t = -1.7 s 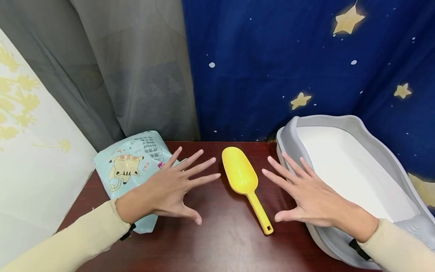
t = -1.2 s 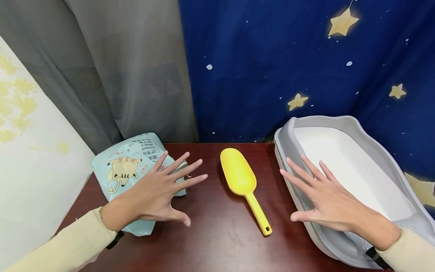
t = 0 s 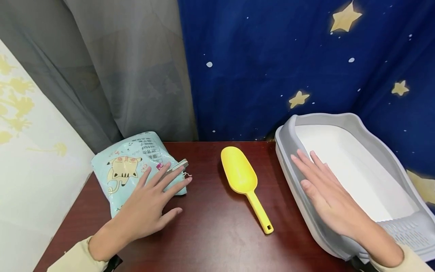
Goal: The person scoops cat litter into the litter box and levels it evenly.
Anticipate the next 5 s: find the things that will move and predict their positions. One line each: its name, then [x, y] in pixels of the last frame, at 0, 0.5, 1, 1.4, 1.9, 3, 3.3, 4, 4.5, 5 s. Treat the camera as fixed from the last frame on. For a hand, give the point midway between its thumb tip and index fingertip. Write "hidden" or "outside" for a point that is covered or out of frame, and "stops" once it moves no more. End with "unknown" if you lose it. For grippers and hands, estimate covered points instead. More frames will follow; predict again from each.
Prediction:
white bag clip: [177, 168] [177, 168] [177, 168] [177, 168] [177, 168] [177, 168] [160, 178] stops
left hand: [183, 194] [190, 206] [182, 209] [152, 199] [123, 206] [121, 216] [117, 216] [118, 216] [129, 217] [135, 210]
right hand: [293, 170] [267, 172] [238, 182] [214, 181] [190, 183] [163, 171] [161, 171] stops

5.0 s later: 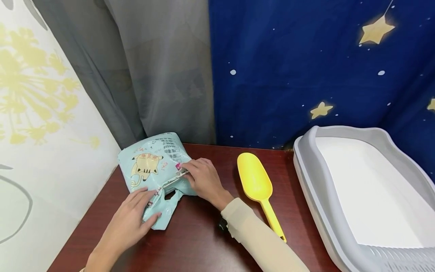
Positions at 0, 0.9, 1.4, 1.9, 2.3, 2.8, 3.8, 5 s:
white bag clip: [180, 175] [180, 175] [180, 175] [181, 175] [182, 175] [184, 175] [186, 175] [193, 173]
right hand: [178, 172] [178, 172] [178, 172] [177, 173] [178, 174] [181, 174] [187, 173] [197, 170]

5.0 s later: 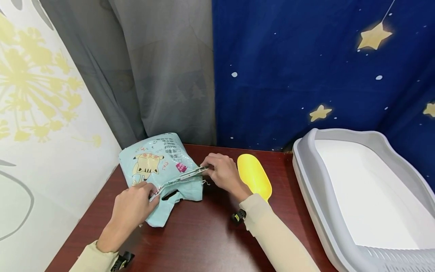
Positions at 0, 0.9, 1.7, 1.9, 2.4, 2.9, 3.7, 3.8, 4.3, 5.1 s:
white bag clip: [194, 173] [206, 171] [219, 167] [219, 167] [221, 164] [223, 163] [221, 181] [220, 183] [217, 190] [218, 191]
right hand: [197, 170] [210, 168] [217, 168] [218, 168] [219, 166] [222, 164] [218, 178] [217, 180] [215, 187] [217, 190]

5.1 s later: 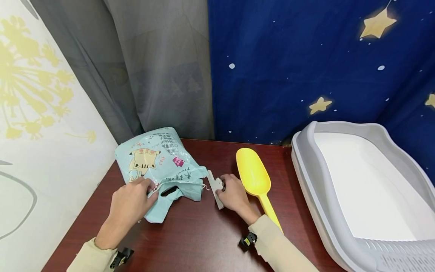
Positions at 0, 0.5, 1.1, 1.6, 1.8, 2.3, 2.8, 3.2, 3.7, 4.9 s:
right hand: [216, 186] [216, 186] [214, 183] [203, 171] [199, 172] [195, 173] [193, 169] [188, 170] [183, 171] [181, 169]

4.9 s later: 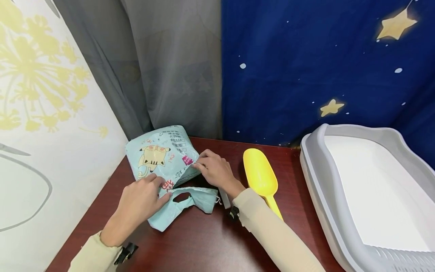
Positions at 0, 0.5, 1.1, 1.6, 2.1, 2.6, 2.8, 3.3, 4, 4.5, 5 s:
left hand: [160, 191] [162, 183] [159, 182] [159, 182] [161, 181] [177, 180] [178, 183] [176, 194] [173, 201] [174, 194] [171, 194]

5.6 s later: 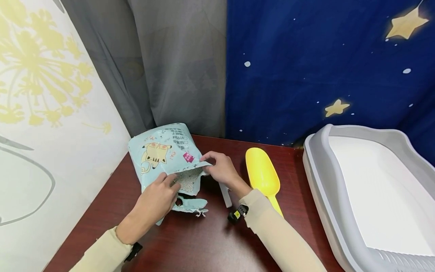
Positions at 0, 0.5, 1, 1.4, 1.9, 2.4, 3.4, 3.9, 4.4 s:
right hand: [198, 165] [198, 162] [197, 158] [197, 158] [194, 165] [216, 165] [273, 206] [270, 214] [271, 215]

